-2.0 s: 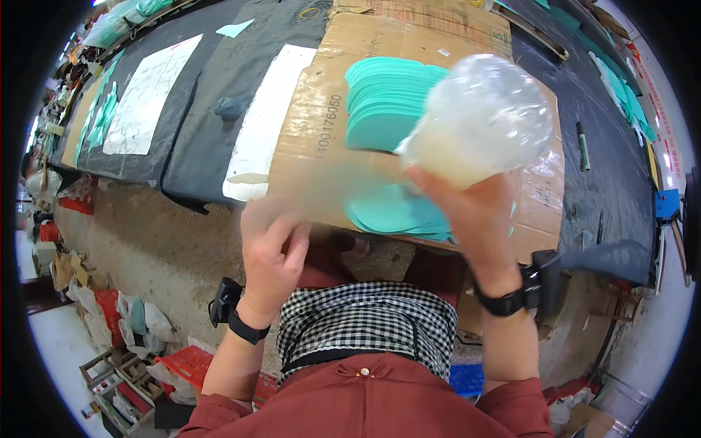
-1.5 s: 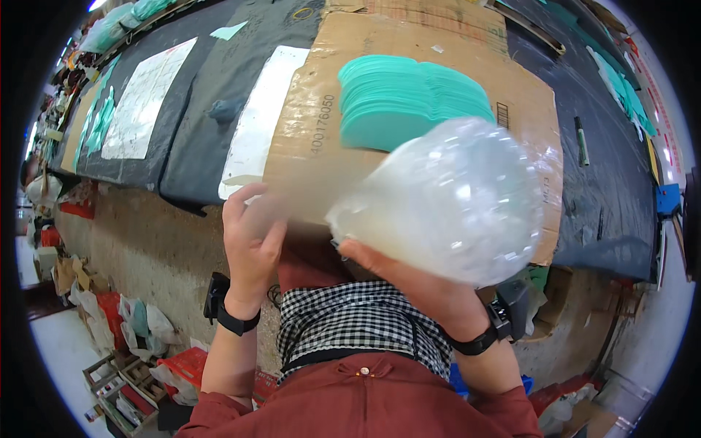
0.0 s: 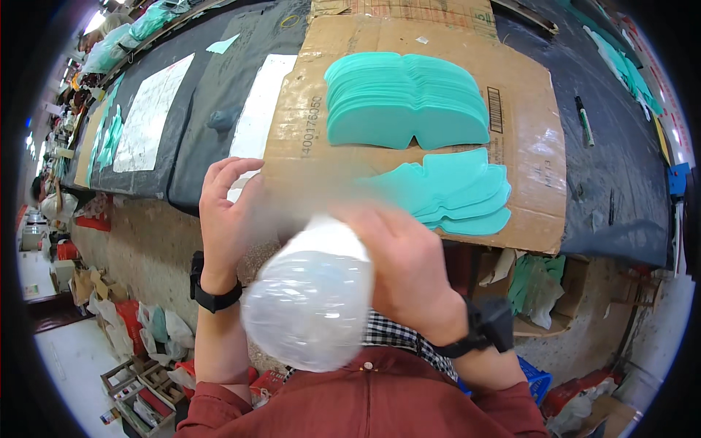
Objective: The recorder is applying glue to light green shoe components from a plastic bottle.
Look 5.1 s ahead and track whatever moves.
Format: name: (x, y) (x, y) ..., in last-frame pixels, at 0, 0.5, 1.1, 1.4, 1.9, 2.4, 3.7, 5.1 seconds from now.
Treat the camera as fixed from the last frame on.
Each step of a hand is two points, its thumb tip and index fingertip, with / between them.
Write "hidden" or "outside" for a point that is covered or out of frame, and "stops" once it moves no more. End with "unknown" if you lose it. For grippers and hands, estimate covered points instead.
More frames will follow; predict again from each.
translucent plastic glue bottle: (314, 287) (591, 210) (589, 237) (581, 218) (399, 223) (369, 231) (532, 152) (570, 179)
light green shoe piece: (416, 184) (425, 181) (452, 191) (444, 188) (466, 176) (466, 176) (466, 176) hidden
light green shoe piece: (414, 125) (414, 125) (414, 125) (414, 125) (414, 125) (414, 125) (392, 132) (446, 189)
left hand: (256, 181)/(256, 165) (439, 208)/(416, 151) (447, 231)/(444, 163) (445, 220)/(448, 163) (337, 135)/(322, 117) (331, 135)/(328, 116) (308, 106)/(323, 103) (361, 174)/(358, 143)
right hand: (356, 257)/(343, 207) (566, 198)/(579, 183) (584, 228)/(590, 213) (565, 207)/(579, 191) (405, 179)/(411, 136) (375, 192)/(366, 153) (477, 124)/(503, 97) (515, 183)/(531, 161)

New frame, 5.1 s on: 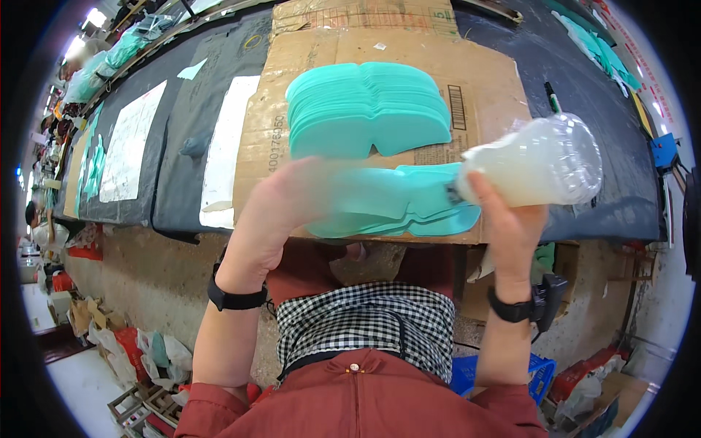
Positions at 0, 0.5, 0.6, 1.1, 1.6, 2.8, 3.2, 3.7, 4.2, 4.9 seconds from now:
translucent plastic glue bottle: (531, 166) (577, 188) (573, 185) (456, 132) (491, 175) (309, 244) (501, 187) (536, 133) (377, 257) (321, 214)
light green shoe piece: (403, 194) (399, 194) (397, 193) (386, 202) (390, 198) (397, 191) (397, 191) (397, 191) (397, 191) hidden
light green shoe piece: (372, 131) (372, 131) (372, 131) (372, 131) (372, 131) (372, 131) (372, 131) (372, 131) (328, 126) (413, 189)
left hand: (319, 191)/(318, 160) (313, 237)/(331, 232) (314, 244)/(334, 239) (323, 249)/(340, 233) (323, 242)/(330, 227) (260, 214)/(255, 195) (303, 170)/(290, 138) (301, 154)/(286, 131) (250, 152)/(240, 132) (315, 237)/(305, 220)
right hand: (473, 179)/(489, 155) (588, 204)/(578, 168) (560, 193)/(562, 163) (408, 182)/(420, 155) (436, 199)/(444, 169) (315, 256)/(309, 208) (437, 228)/(450, 186) (494, 155)/(509, 137) (374, 244)/(376, 191) (350, 222)/(360, 176)

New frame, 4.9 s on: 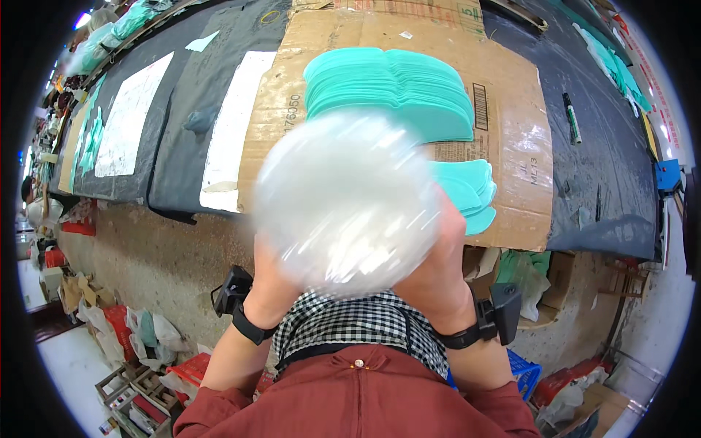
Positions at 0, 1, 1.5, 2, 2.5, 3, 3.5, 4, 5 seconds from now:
translucent plastic glue bottle: (345, 203) (441, 128) (515, 149) (610, 230) (446, 173) (567, 146) (417, 193) (511, 174) (315, 306)
light green shoe piece: (436, 184) (371, 203) (397, 194) (418, 160) (369, 206) (419, 188) (416, 189) stops
left hand: (328, 224)/(317, 205) (267, 184)/(294, 176) (279, 179)/(297, 165) (316, 203)/(319, 167) (334, 234)/(352, 229) (354, 238)/(358, 228) (308, 230)/(323, 215) (241, 201)/(247, 198) (317, 123)/(308, 106)
right hand: (374, 214)/(393, 166) (387, 189)/(403, 157) (450, 182)/(467, 159) (605, 223)/(606, 206) (415, 212)/(437, 165) (523, 157)/(535, 137) (371, 233)/(379, 187) (455, 196)/(458, 170) (345, 268)/(349, 222)

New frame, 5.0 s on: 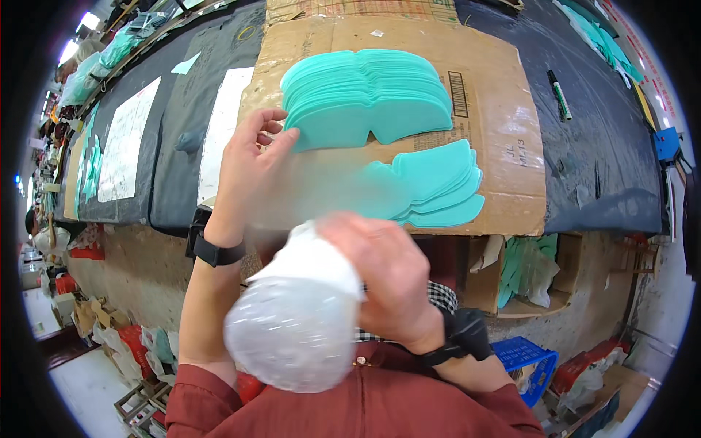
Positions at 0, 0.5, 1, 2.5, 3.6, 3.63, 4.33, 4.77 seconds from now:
translucent plastic glue bottle: (299, 307) (519, 125) (284, 195) (517, 105) (357, 119) (372, 109) (389, 88) (364, 169)
light green shoe piece: (370, 119) (371, 120) (358, 122) (401, 185) (386, 195) (388, 196) (386, 193) (385, 190)
left hand: (295, 133)/(286, 118) (303, 137)/(287, 119) (283, 133)/(277, 120) (320, 223)/(319, 203) (333, 227)/(315, 187) (331, 227)/(312, 187) (323, 228)/(305, 184) (313, 223)/(293, 176)
right hand: (328, 269)/(322, 224) (467, 155)/(484, 135) (343, 198)/(340, 141) (471, 142)/(482, 122) (339, 189)/(352, 146) (354, 172)/(371, 131) (363, 145)/(385, 113) (362, 224)/(373, 171)

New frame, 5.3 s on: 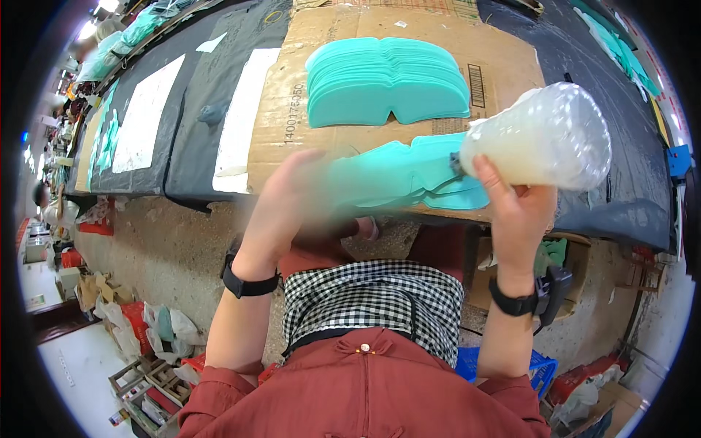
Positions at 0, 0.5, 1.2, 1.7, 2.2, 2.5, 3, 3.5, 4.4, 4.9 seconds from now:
translucent plastic glue bottle: (537, 140) (368, 185) (601, 190) (463, 134) (412, 148) (543, 123) (367, 83) (474, 86) (293, 160) (377, 114)
light green shoe piece: (400, 173) (462, 154) (418, 158) (411, 170) (372, 176) (409, 167) (369, 180) (409, 170) (416, 164) (416, 164)
left hand: (323, 193)/(318, 152) (317, 178)/(320, 137) (327, 186)/(343, 171) (361, 216)/(359, 196) (364, 214)/(362, 200) (360, 219)/(356, 202) (310, 234)/(312, 223) (348, 220)/(356, 204) (253, 206)/(250, 187) (262, 182)/(261, 165)
right hand: (477, 163)/(496, 139) (338, 220)/(356, 169) (588, 180)/(597, 167) (435, 171)/(450, 135) (393, 181)/(407, 151) (492, 145)/(507, 123) (344, 147)/(357, 110) (431, 132)/(447, 105) (322, 183)/(325, 132) (367, 162)/(379, 110)

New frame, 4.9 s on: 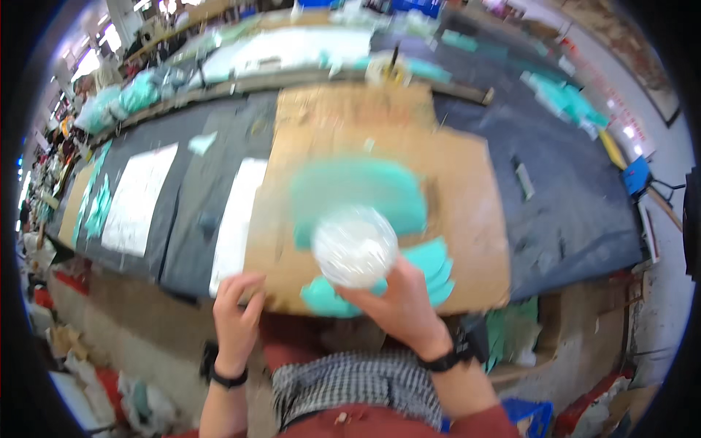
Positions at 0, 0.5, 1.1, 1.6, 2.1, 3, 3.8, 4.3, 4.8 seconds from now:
translucent plastic glue bottle: (355, 250) (452, 271) (517, 269) (501, 262) (475, 230) (470, 263) (345, 275) (341, 256) (442, 279)
light green shoe piece: (367, 210) (367, 210) (345, 241) (386, 287) (376, 289) stops
left hand: (261, 294)/(260, 280) (317, 247)/(296, 214) (295, 254)/(285, 234) (339, 298)/(323, 273) (327, 306)/(319, 288) (325, 300)/(318, 286) (292, 274)/(305, 274) (285, 273)/(302, 274) (285, 272)/(299, 270)
right hand: (349, 287)/(357, 246) (414, 291)/(426, 260) (488, 276)/(504, 257) (454, 280)/(475, 243) (440, 253)/(453, 234) (430, 282)/(443, 262) (333, 304)/(346, 270) (330, 293)/(344, 259) (405, 301)/(415, 278)

